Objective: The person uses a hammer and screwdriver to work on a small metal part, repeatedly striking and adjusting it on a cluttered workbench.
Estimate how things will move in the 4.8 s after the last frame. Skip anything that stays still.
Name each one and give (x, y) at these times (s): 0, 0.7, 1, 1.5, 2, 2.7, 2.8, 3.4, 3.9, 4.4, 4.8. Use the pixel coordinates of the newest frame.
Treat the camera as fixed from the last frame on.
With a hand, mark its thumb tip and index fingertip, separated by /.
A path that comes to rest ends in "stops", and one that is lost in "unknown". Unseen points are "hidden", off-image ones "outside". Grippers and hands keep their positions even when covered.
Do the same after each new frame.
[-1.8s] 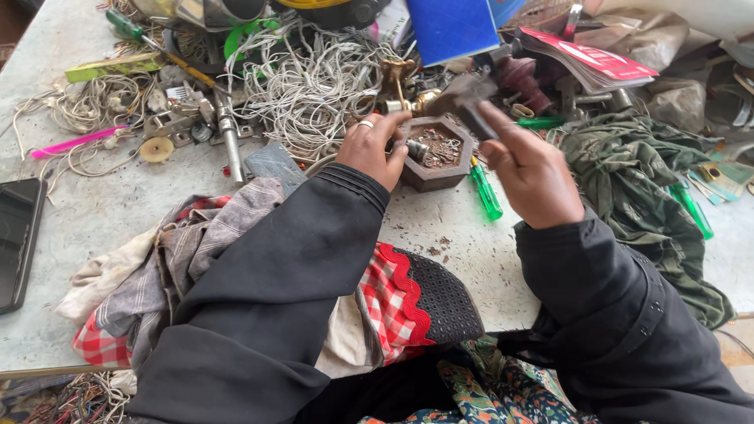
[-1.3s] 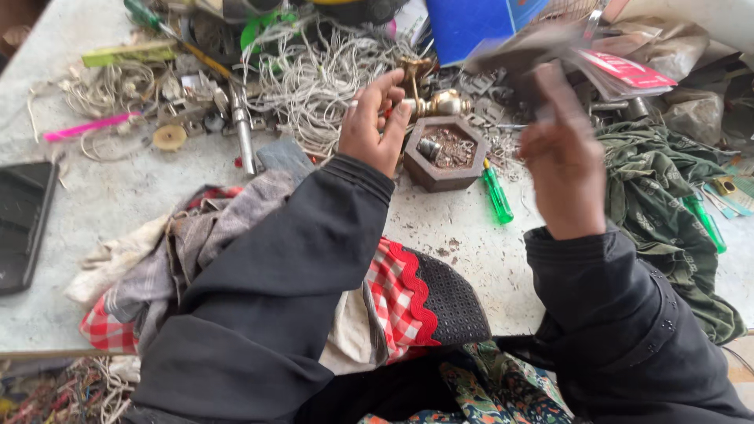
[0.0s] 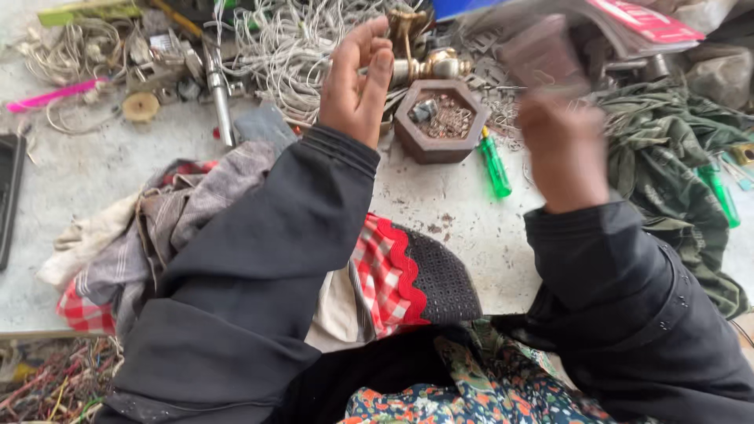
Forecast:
claw hammer with dark handle: (556, 100) (588, 120) (563, 130) (561, 136) stops
green-handled screwdriver with yellow collar: (492, 160) (492, 160) (492, 160) (492, 160) (492, 160) (570, 69) (573, 67) (530, 95) (524, 94) (520, 96) (506, 88)
left hand: (382, 64)/(378, 32) (424, 125)/(418, 104) (424, 128)/(429, 104) (420, 126)/(435, 103) (426, 134)/(436, 104) (423, 130)/(436, 98) (423, 129)/(435, 103) (418, 124)/(425, 102) stops
right hand: (513, 109)/(502, 52) (529, 110)/(538, 81) (521, 123)/(532, 96) (589, 84)/(579, 72) (500, 127)/(504, 116) (580, 69)/(579, 67) (584, 62)/(586, 61) (535, 89)/(537, 82) (533, 82)/(537, 75) (517, 79)/(527, 76) (476, 74)/(492, 69)

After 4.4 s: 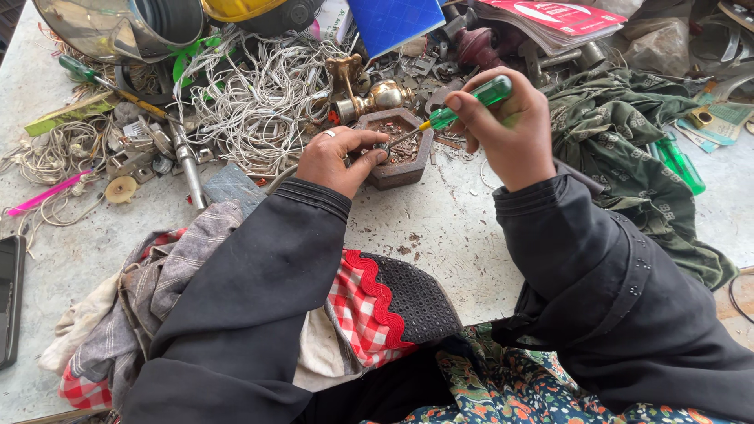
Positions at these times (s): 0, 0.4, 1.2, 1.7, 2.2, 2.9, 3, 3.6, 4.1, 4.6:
claw hammer with dark handle: (518, 144) (518, 144) (518, 144) (518, 144) (514, 129) (567, 11) outside (525, 50) (542, 93) (521, 128)
green-handled screwdriver with yellow collar: (445, 117) (421, 114) (406, 90) (396, 89) (388, 74) (409, 68) (407, 68) (418, 82) (343, 88) (323, 93)
small cylindrical metal part: (382, 148) (381, 148) (381, 146) (394, 142) (394, 142) (394, 142) (394, 142) (383, 139) (375, 137) (392, 116)
left hand: (383, 157)/(384, 138) (381, 155)/(384, 136) (379, 154)/(379, 134) (385, 111)/(376, 61) (397, 82)/(391, 63) (418, 76)/(414, 61) (416, 77)/(412, 61) (426, 89)/(418, 70) (350, 85)/(354, 79) (328, 91)/(320, 73)
right hand: (454, 97)/(464, 92) (414, 102)/(428, 93) (384, 72)/(402, 70) (371, 98)/(391, 70) (469, 124)/(487, 98) (533, 8)/outside outside (518, 40)/(520, 58) (476, 77)/(479, 43) (411, 129)/(405, 83)

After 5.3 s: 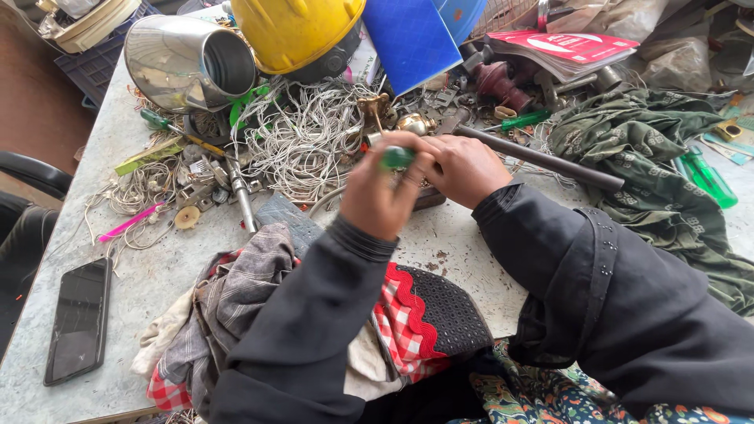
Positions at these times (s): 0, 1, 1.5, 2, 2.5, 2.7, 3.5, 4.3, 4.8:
claw hammer with dark handle: (533, 155) (533, 155) (533, 155) (533, 155) (533, 155) (533, 155) (533, 155) (475, 155) (490, 179)
green-handled screwdriver with yellow collar: (398, 163) (439, 169) (439, 169) (439, 169) (439, 169) (439, 169) (518, 111) stops
small cylindrical metal part: hidden (409, 141) (410, 141) (406, 144) (404, 154) (407, 155) (407, 172) (399, 173) hidden
left hand: (424, 156)/(416, 146) (413, 160)/(409, 122) (406, 151)/(408, 129) (408, 156)/(405, 128) (403, 159)/(399, 141) (409, 166)/(402, 146) (405, 179)/(395, 167) (344, 110)/(340, 95) (335, 109)/(335, 92)
right hand: (421, 164)/(415, 143) (417, 149)/(414, 126) (424, 149)/(419, 139) (416, 145)/(405, 132) (424, 134)/(410, 133) (429, 135)/(419, 127) (494, 125)/(504, 111) (433, 144)/(416, 111) (431, 179)/(408, 145)

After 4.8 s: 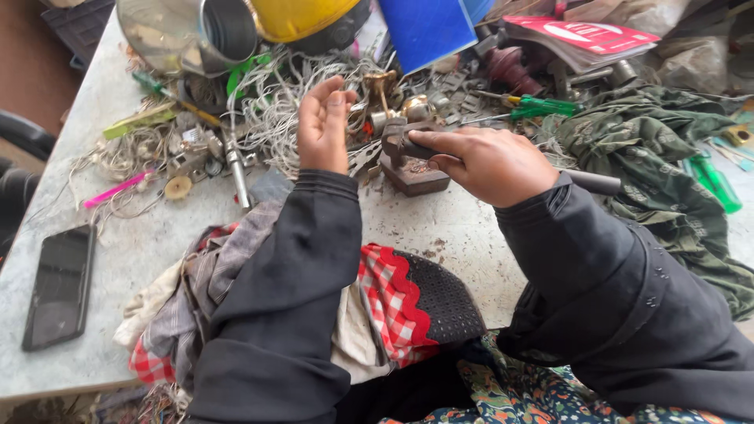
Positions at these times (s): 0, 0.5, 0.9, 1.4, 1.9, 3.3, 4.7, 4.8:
claw hammer with dark handle: (495, 163) (591, 103) (602, 111) (597, 115) stops
left hand: (338, 80)/(340, 63) (387, 121)/(387, 109) (390, 121)/(390, 110) (413, 114)/(414, 101) (417, 114)/(418, 101) (437, 151)/(434, 125) (429, 144)/(434, 123) (427, 142)/(430, 118)
right hand: (433, 161)/(411, 124) (528, 89)/(537, 61) (529, 104)/(535, 89) (443, 46)/(438, 29) (448, 37)/(435, 14) (454, 138)/(449, 128) (444, 144)/(442, 133) (441, 146)/(440, 131)

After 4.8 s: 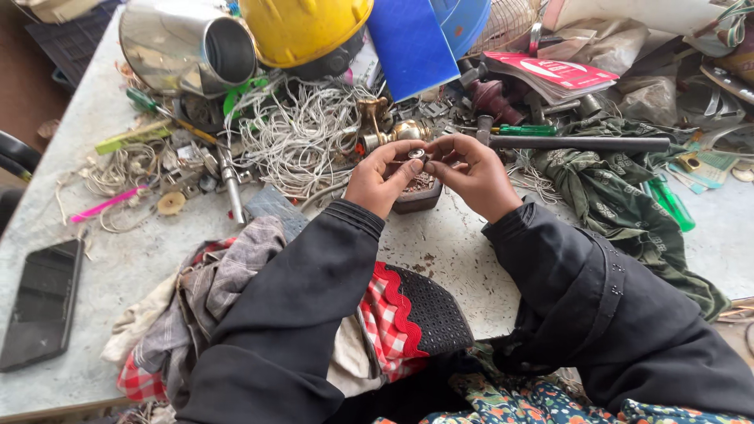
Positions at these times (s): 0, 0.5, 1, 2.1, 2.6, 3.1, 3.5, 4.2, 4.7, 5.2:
small cylindrical metal part: (417, 154) (417, 159) (418, 163) (424, 163) (421, 168) (423, 176) (426, 171) (427, 170) (420, 162) (424, 163)
left hand: (417, 163)/(419, 141) (418, 173)/(416, 150) (415, 176)/(415, 140) (418, 173)/(421, 152) (426, 176)/(410, 163) (421, 172)/(406, 173) (427, 179)/(414, 166) (422, 177)/(413, 163) (415, 173)/(417, 152) (418, 172)/(419, 153)
right hand: (430, 167)/(429, 153) (427, 166)/(427, 156) (430, 164)/(425, 147) (427, 183)/(425, 154) (428, 187)/(426, 162) (425, 192)/(430, 173) (429, 191)/(428, 166) (429, 188)/(424, 163) (425, 181)/(420, 155) (430, 179)/(423, 156)

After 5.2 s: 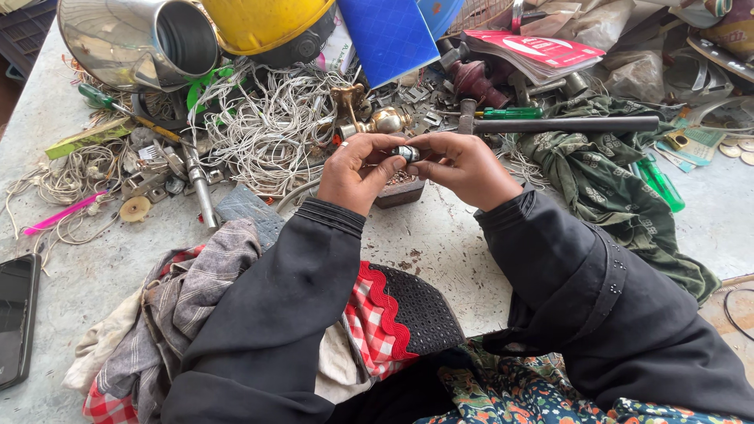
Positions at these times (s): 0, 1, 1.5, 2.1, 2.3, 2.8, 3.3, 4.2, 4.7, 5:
claw hammer with dark handle: (556, 125) (556, 125) (556, 125) (552, 108) (482, 139) (471, 177) (464, 164) (476, 148) (469, 150) (465, 154)
small cylindrical metal part: (405, 153) (402, 158) (389, 160) (378, 165) (378, 165) (378, 165) (378, 165) (379, 170) (356, 158) (364, 167)
left hand: (400, 162)/(400, 142) (396, 165)/(403, 139) (387, 168)/(384, 153) (371, 135)/(360, 124) (350, 114)/(350, 105) (335, 100)/(340, 90) (348, 109)/(352, 100) (395, 172)/(397, 146) (382, 152)/(368, 152) (370, 166)/(371, 151)
right hand: (413, 168)/(405, 145) (408, 174)/(404, 153) (462, 142)/(461, 116) (486, 105)/(486, 85) (442, 128)/(438, 95) (425, 160)/(416, 136) (416, 147)/(406, 117) (448, 129)/(447, 97) (439, 133)/(436, 101) (434, 140)/(431, 107)

